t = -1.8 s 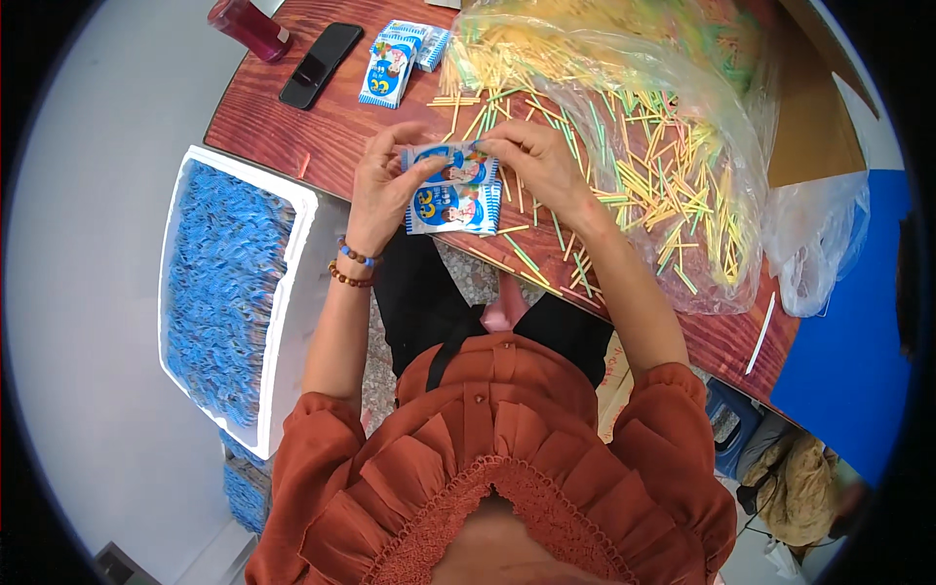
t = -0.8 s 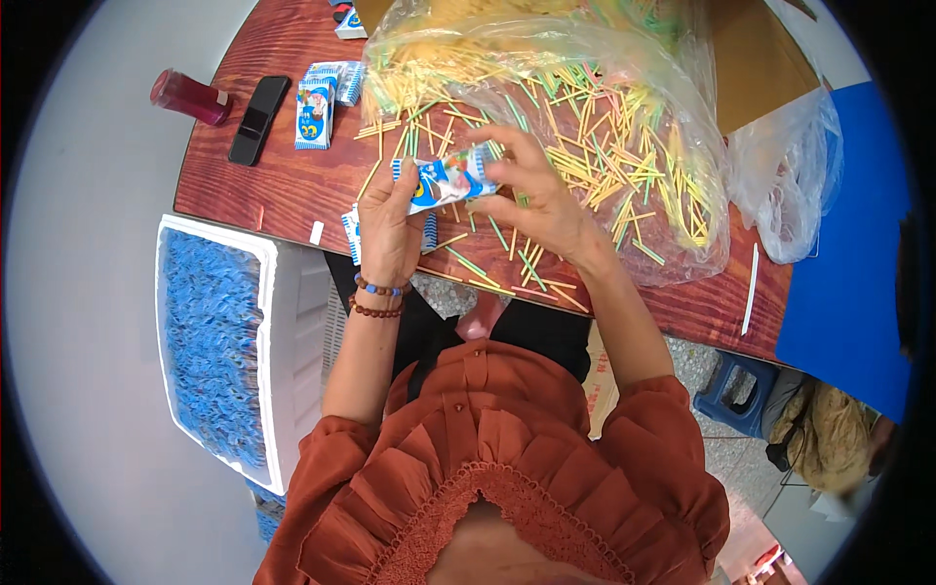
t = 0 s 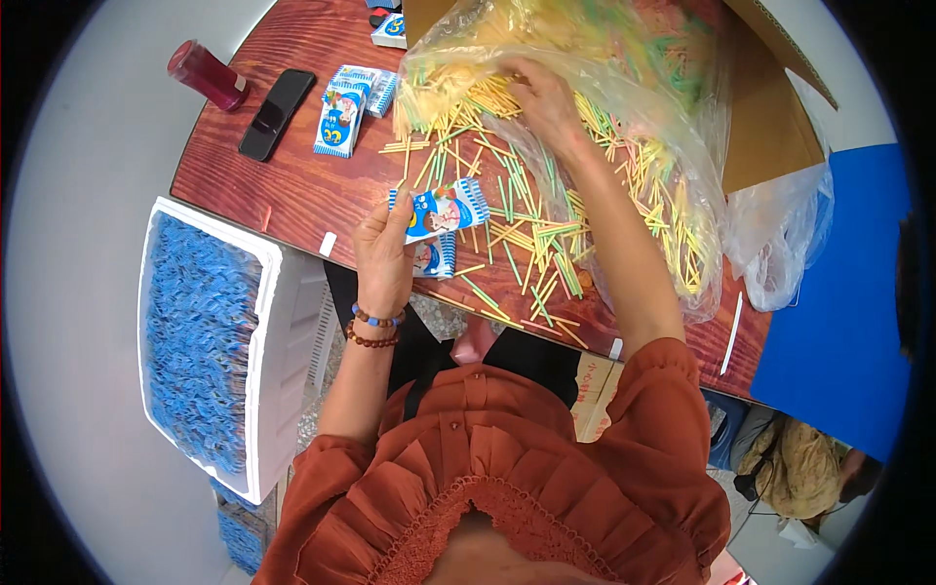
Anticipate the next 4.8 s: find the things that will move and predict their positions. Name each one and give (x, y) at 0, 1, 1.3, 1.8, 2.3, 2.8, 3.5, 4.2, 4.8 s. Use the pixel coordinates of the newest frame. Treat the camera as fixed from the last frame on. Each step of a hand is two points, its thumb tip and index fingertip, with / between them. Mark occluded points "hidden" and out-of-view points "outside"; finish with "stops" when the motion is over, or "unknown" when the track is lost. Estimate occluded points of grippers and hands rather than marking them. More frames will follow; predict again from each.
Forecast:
blue and white candy packet: (442, 211) (439, 209) (463, 174) (560, 126) (544, 172) (543, 169) (539, 165) (504, 144) (360, 137)
bunch of yellow and green candy straws: hidden (536, 117) (574, 145) (563, 177) (648, 155) (602, 155) (582, 151) hidden hidden
left hand: (399, 194)/(420, 198) (398, 194)/(417, 195) (430, 169)/(452, 169) (524, 106)/(547, 113) (509, 155)/(532, 163) (510, 154)/(533, 158) (508, 154)/(540, 147) (475, 150)/(497, 139) (328, 158)/(334, 147)
right hand: (506, 81)/(505, 64) (547, 123)/(551, 114) (567, 157)/(566, 170) (551, 188)/(544, 198) (655, 142)/(630, 131) (616, 150)/(579, 124) (624, 136)/(587, 85) (672, 119)/(628, 78) (375, 105)/(372, 118)

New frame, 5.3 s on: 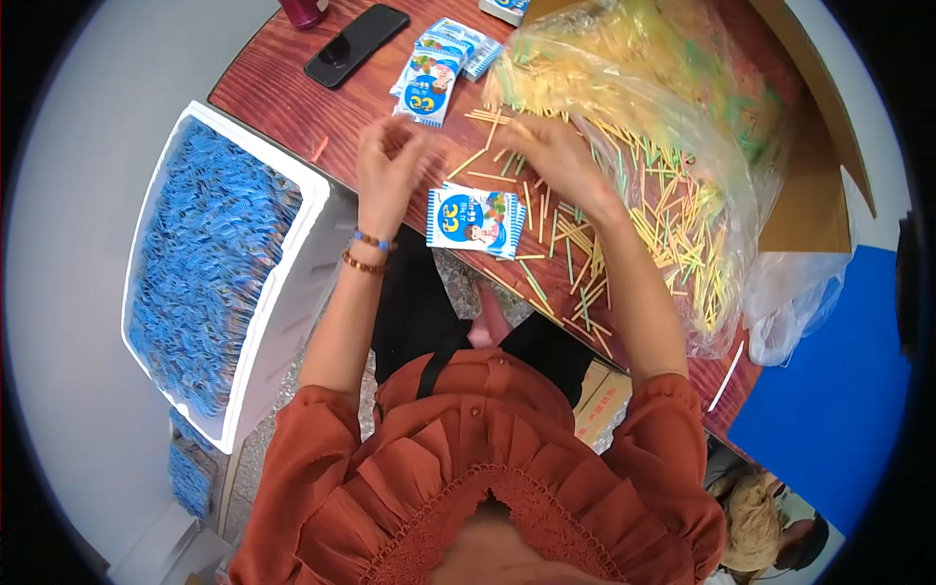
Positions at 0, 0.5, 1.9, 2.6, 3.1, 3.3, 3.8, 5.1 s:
blue and white candy packet: (472, 219) (479, 204) (585, 193) (549, 184) (542, 180) (540, 182) (557, 187) (634, 204)
bunch of yellow and green candy straws: hidden hidden hidden hidden hidden hidden (626, 118) (696, 209)
left hand: (428, 137)/(411, 121) (461, 189)/(445, 169) (530, 158)/(542, 171) (503, 158)/(515, 181) (495, 155)/(508, 180) (494, 159)/(506, 184) (508, 162)/(523, 178) (585, 171)/(593, 195)
right hand: (499, 146)/(503, 135) (512, 181)/(511, 181) (579, 226)/(573, 206) (614, 81)/(615, 84) (577, 108)/(597, 100) (584, 106)/(593, 100) (628, 124)/(633, 107) (697, 199)/(696, 182)

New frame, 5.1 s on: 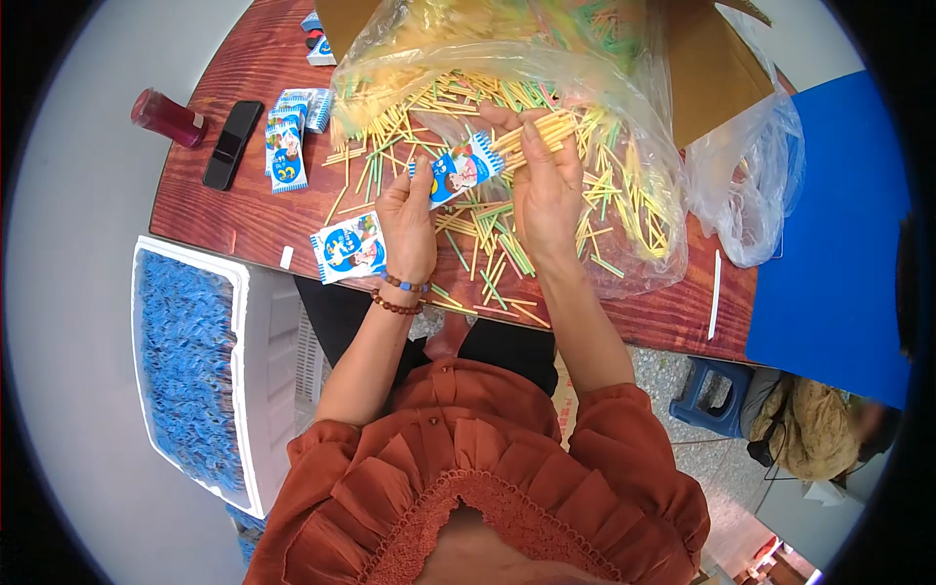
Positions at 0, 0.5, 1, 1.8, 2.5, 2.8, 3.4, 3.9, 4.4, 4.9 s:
blue and white candy packet: (459, 170) (462, 170) (459, 164) (487, 143) (515, 131) (506, 127) (522, 99) (459, 89) (292, 162) (285, 171)
blue and white candy packet: (351, 247) (351, 247) (351, 247) (351, 247) (351, 247) (351, 247) (351, 247) (351, 247) (351, 247) (321, 254)
bunch of yellow and green candy straws: (532, 137) (524, 127) (521, 139) (518, 115) hidden hidden hidden hidden hidden hidden
left hand: (423, 162)/(441, 180) (428, 162)/(446, 182) (421, 161)/(441, 181) (446, 143)/(467, 154) (475, 130)/(488, 125) (463, 125)/(484, 117) (459, 123)/(473, 107) (447, 141)/(403, 96) (290, 174)/(278, 170) (282, 174)/(258, 168)
right hand: (526, 128)/(517, 112) (518, 120)/(505, 111) (510, 136)/(495, 114) (542, 110)/(509, 90) (581, 111)/(549, 87) (575, 122)/(553, 102) (559, 105)/(550, 102) (499, 89)/(490, 102) (297, 140)/(313, 149) (376, 231)/(387, 207)

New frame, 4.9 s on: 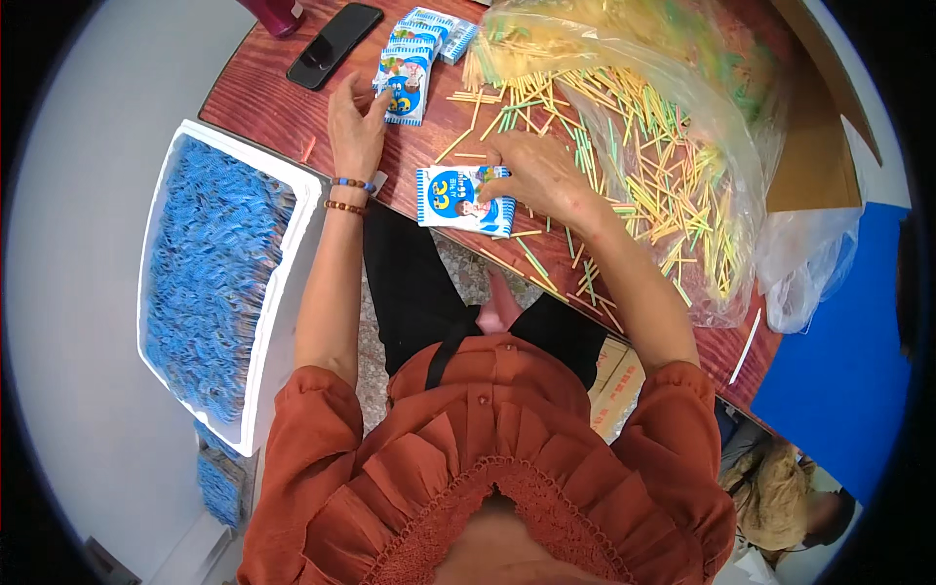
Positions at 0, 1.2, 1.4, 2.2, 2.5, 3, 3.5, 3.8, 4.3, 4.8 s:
blue and white candy packet: (462, 197) (518, 158) (522, 157) (468, 151) (465, 148) (477, 144) (636, 113) (668, 136) (615, 91) (621, 93)
bunch of yellow and green candy straws: hidden hidden hidden hidden hidden (572, 79) (619, 166) (630, 183) (648, 157) (643, 163)
left hand: (390, 92)/(361, 78) (469, 129)/(490, 144) (470, 129)/(492, 144) (416, 135)/(441, 144) (419, 129)/(441, 142) (429, 128)/(453, 140) (598, 83)/(609, 98) (645, 102)/(646, 120) (581, 91)/(607, 98) (580, 91)/(611, 104)
right hand: (488, 187)/(505, 166) (581, 141)/(563, 143) (570, 178)/(561, 160) (511, 71)/(530, 68) (512, 65)/(522, 69) (584, 92)/(588, 96) (611, 157)/(604, 167) (621, 166)/(609, 173) (658, 139)/(625, 144) (655, 148)/(629, 148)

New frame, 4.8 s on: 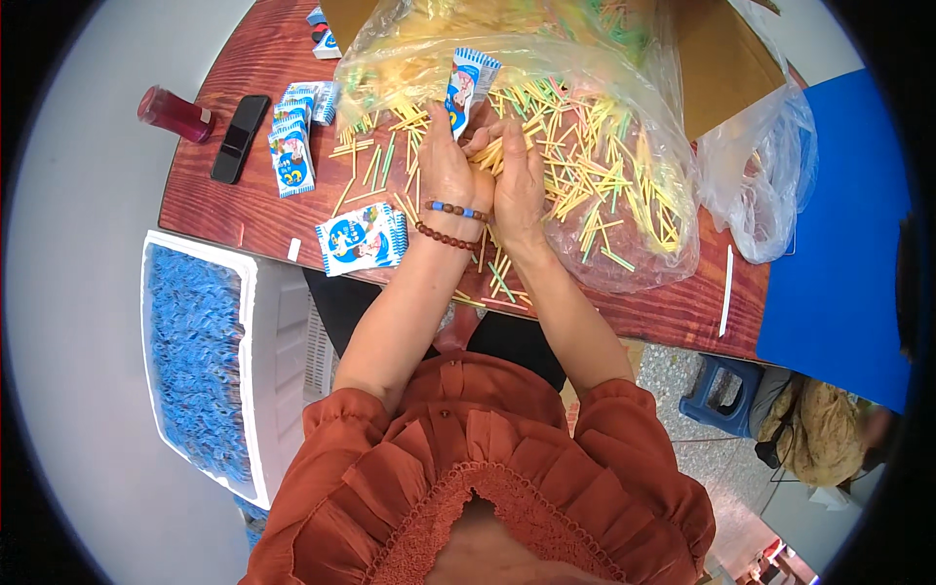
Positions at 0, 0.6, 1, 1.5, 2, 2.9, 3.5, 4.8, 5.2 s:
blue and white candy packet: (467, 88) (472, 118) (474, 132) (462, 109) (392, 121) (291, 172) stops
blue and white candy packet: (358, 238) (358, 238) (358, 238) (358, 238) (358, 238) (358, 238) (350, 225) (373, 202) (338, 207)
bunch of yellow and green candy straws: (503, 145) (579, 93) (542, 95) hidden hidden hidden hidden hidden hidden
left hand: (427, 104)/(464, 101) (422, 113)/(450, 110) (426, 117)/(454, 116) (416, 110)/(446, 94) (369, 122)/(380, 104) (274, 194)/(271, 187) (341, 213)/(331, 203) (345, 196)/(366, 199) (311, 208)/(332, 207)
right hand: (505, 125)/(486, 137) (590, 71)/(546, 63) (542, 71)/(504, 69) (510, 68)/(483, 37) (417, 94)/(414, 85) (358, 178)/(365, 156) (380, 189)/(384, 192) (409, 226)/(404, 224) (402, 104)/(419, 99)

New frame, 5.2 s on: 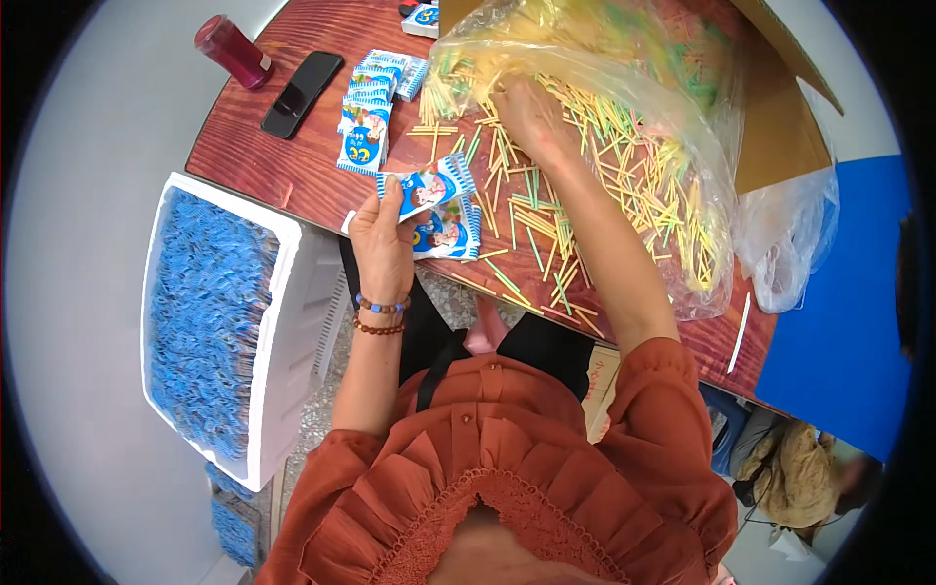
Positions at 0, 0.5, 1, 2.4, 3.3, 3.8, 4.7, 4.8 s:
blue and white candy packet: (429, 187) (412, 190) (409, 186) (580, 114) (580, 146) (582, 145) (560, 136) (560, 138)
bunch of yellow and green candy straws: hidden hidden (522, 93) (599, 172) (676, 153) (648, 148) (616, 130) (622, 128)
left hand: (388, 182)/(411, 186) (382, 189)/(397, 188) (376, 184)/(392, 182) (543, 111)/(565, 121) (538, 133)/(557, 140) (545, 133)/(560, 137) (529, 134)/(548, 127) (528, 136)/(546, 128)
right hand: (489, 100)/(502, 98) (482, 87)/(490, 89) (520, 98)/(533, 107) (593, 161)/(580, 156) (686, 140)/(669, 124) (654, 136)/(633, 110) (654, 115)/(620, 74) (669, 113)/(638, 73)

